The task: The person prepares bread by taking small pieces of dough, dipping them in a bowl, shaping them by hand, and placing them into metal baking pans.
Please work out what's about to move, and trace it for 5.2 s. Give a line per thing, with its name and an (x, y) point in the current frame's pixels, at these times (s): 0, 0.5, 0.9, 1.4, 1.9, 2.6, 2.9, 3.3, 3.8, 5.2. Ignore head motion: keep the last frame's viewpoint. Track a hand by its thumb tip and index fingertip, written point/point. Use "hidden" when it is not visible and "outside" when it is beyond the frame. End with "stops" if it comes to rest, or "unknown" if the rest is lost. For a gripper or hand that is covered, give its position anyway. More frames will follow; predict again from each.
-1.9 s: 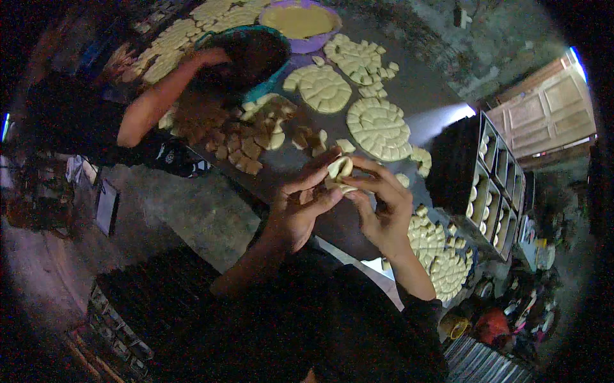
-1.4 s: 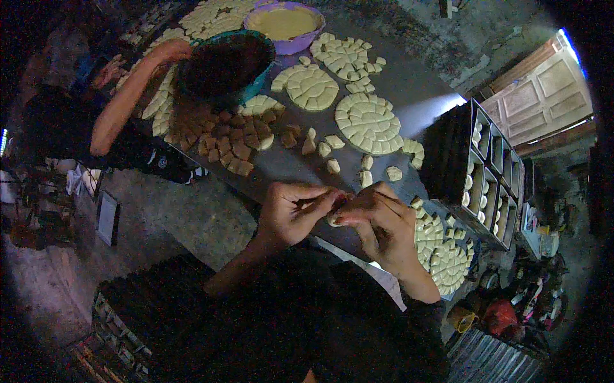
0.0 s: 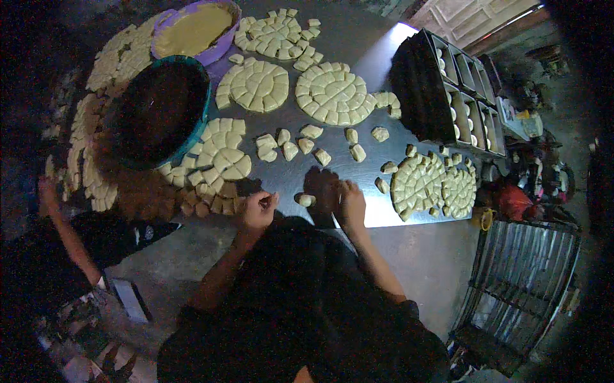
small dough piece: (323, 157) (325, 170) (311, 197) (176, 188) (190, 183) (213, 174) (298, 169) (371, 202) (346, 212) (307, 189)
left hand: (277, 194)/(275, 198) (315, 175)/(309, 164) (324, 212)/(316, 180) (191, 173)/(180, 162) (177, 183)/(175, 178) (184, 192)/(203, 166) (296, 192)/(289, 161) (360, 196)/(366, 177) (346, 217)/(357, 200) (300, 173)/(305, 168)
right hand: (334, 193)/(336, 181) (328, 176)/(328, 165) (313, 190)/(310, 167) (170, 186)/(162, 158) (162, 132)/(170, 130) (221, 163)/(211, 144) (319, 186)/(304, 164) (384, 224)/(386, 212) (362, 210)/(362, 202) (360, 154)/(359, 147)

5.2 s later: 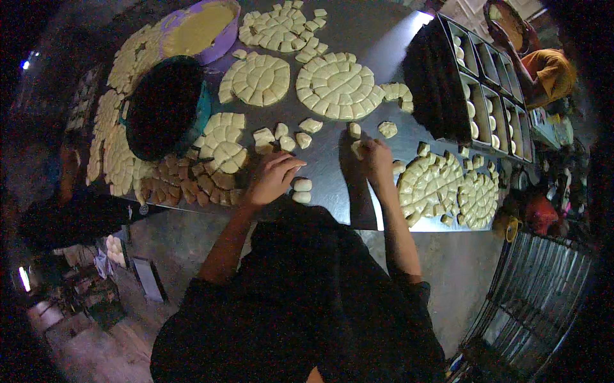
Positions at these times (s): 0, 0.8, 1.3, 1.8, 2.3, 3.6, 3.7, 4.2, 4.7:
small dough piece: (358, 149) (220, 129) (212, 39) (193, 45) (225, 135) (276, 201) (261, 176) (325, 196) (318, 201)
left hand: (297, 169)/(302, 164) (240, 204)/(224, 152) (218, 118)/(200, 102) (172, 123)/(186, 110) (197, 145)/(222, 120) (273, 171)/(294, 152) (255, 162)/(289, 147) (294, 178)/(303, 181) (309, 198)/(312, 193)
right hand: (363, 151)/(363, 143) (208, 151)/(214, 110) (213, 47)/(209, 42) (190, 49)/(193, 44) (244, 160)/(220, 113) (271, 230)/(265, 169) (263, 207)/(264, 143) (328, 201)/(337, 193) (386, 189)/(387, 176)

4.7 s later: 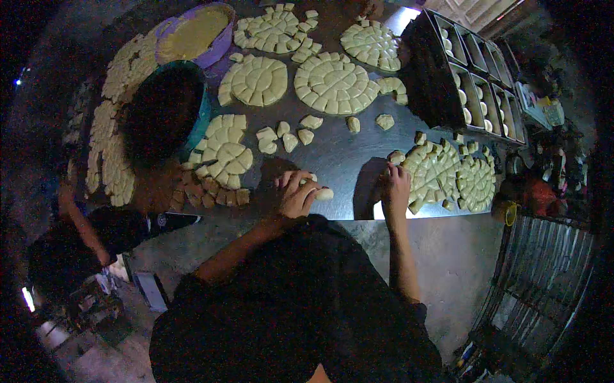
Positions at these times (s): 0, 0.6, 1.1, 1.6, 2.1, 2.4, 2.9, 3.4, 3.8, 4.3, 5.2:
small dough piece: (390, 175) (379, 173) (177, 163) (190, 51) (144, 95) (177, 113) (315, 199) (380, 246) (310, 199) (306, 182) (323, 183)
small dough piece: (353, 124) (353, 124) (353, 124) (353, 124) (353, 124) (353, 124) (353, 124) (353, 124) (353, 124) (353, 124) (320, 145)
left hand: (314, 192)/(317, 187) (341, 183)/(337, 162) (213, 168)/(226, 139) (187, 121)/(178, 111) (164, 114)/(182, 95) (183, 127)/(206, 107) (304, 184)/(310, 159) (374, 228)/(388, 215) (303, 169)/(323, 161) (309, 160)/(314, 155) (293, 159)/(294, 150)
right hand: (388, 179)/(388, 166) (371, 176)/(373, 164) (213, 152)/(221, 109) (195, 48)/(203, 45) (171, 77)/(168, 67) (216, 113)/(207, 84) (335, 213)/(322, 198) (396, 236)/(391, 233) (325, 216)/(310, 169) (313, 175)/(324, 156) (324, 143)/(321, 132)

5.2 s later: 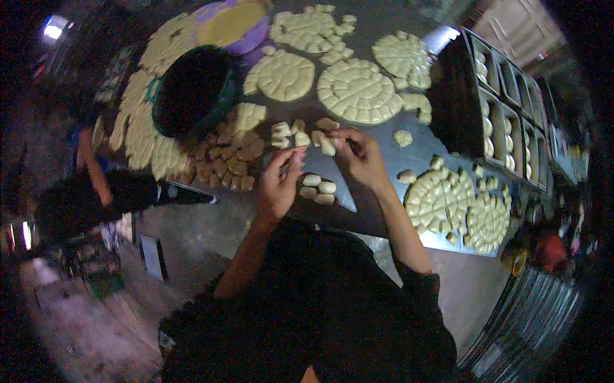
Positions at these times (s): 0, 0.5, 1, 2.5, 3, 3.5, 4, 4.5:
small dough piece: (327, 146) (271, 104) (219, 69) (290, 189) (343, 268) (304, 203) (335, 175) (342, 201)
left hand: (297, 155)/(302, 147) (282, 185)/(269, 151) (227, 99)/(219, 86) (300, 207)/(289, 157) (344, 234)/(354, 221) (312, 174)/(330, 159) (327, 166)/(331, 150) (317, 160)/(322, 159)
right hand: (334, 147)/(333, 135) (276, 166)/(281, 130) (229, 59)/(231, 49) (311, 204)/(304, 188) (353, 272)/(354, 266) (305, 224)/(314, 142) (332, 181)/(351, 163) (364, 198)/(365, 186)

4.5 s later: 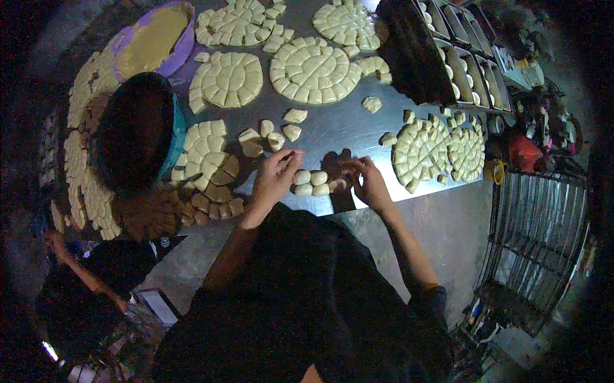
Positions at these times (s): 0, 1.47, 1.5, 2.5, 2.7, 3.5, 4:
small dough piece: (371, 104) (188, 152) (183, 138) (191, 108) (222, 122) (403, 230) (409, 226)
left hand: (300, 157)/(302, 153) (199, 138)/(170, 119) (194, 127)/(168, 111) (147, 137)/(172, 109) (168, 147)/(195, 117) (395, 214)/(397, 203) (402, 219)/(404, 196)
right hand: (353, 174)/(349, 162) (175, 142)/(170, 96) (169, 127)/(165, 91) (163, 105)/(165, 84) (217, 131)/(209, 103) (427, 250)/(428, 248) (421, 261)/(433, 233)

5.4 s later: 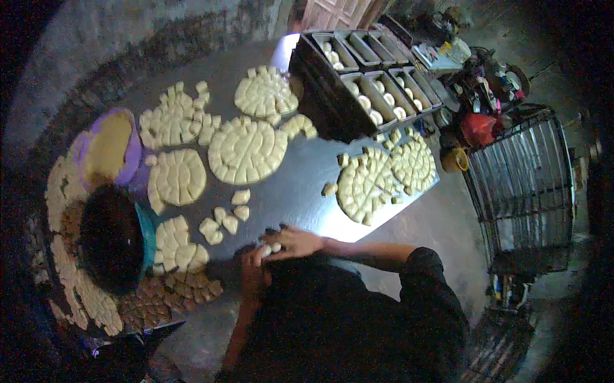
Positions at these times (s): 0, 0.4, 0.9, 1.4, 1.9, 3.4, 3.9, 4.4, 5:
small dough piece: hidden (290, 238) (363, 40) (343, 65) (346, 69) hidden hidden hidden hidden
small dough piece: hidden (290, 227) (366, 40) (350, 65) (352, 67) hidden hidden hidden hidden
small dough piece: hidden (307, 236) (331, 123) (343, 57) hidden hidden hidden hidden hidden
small dough piece: hidden (306, 224) (334, 118) (348, 57) hidden hidden hidden hidden hidden
small dough piece: (241, 197) (241, 197) (241, 197) (241, 197) (241, 197) (234, 202) (281, 243) hidden hidden
left hand: (275, 263)/(265, 247) (271, 215)/(271, 208) (312, 228)/(295, 223) (306, 240)/(290, 238) (304, 268)/(289, 269) (245, 260)/(237, 251) (271, 268)/(260, 255) (208, 333)/(184, 301) (178, 283)/(177, 276)
right hand: (284, 261)/(267, 254) (309, 198)/(294, 221) (359, 36)/(349, 41) (343, 49)/(334, 47) (346, 57)/(338, 55) (242, 202)/(238, 196) (286, 247)/(281, 235) (195, 326)/(170, 290) (140, 259)/(134, 253)

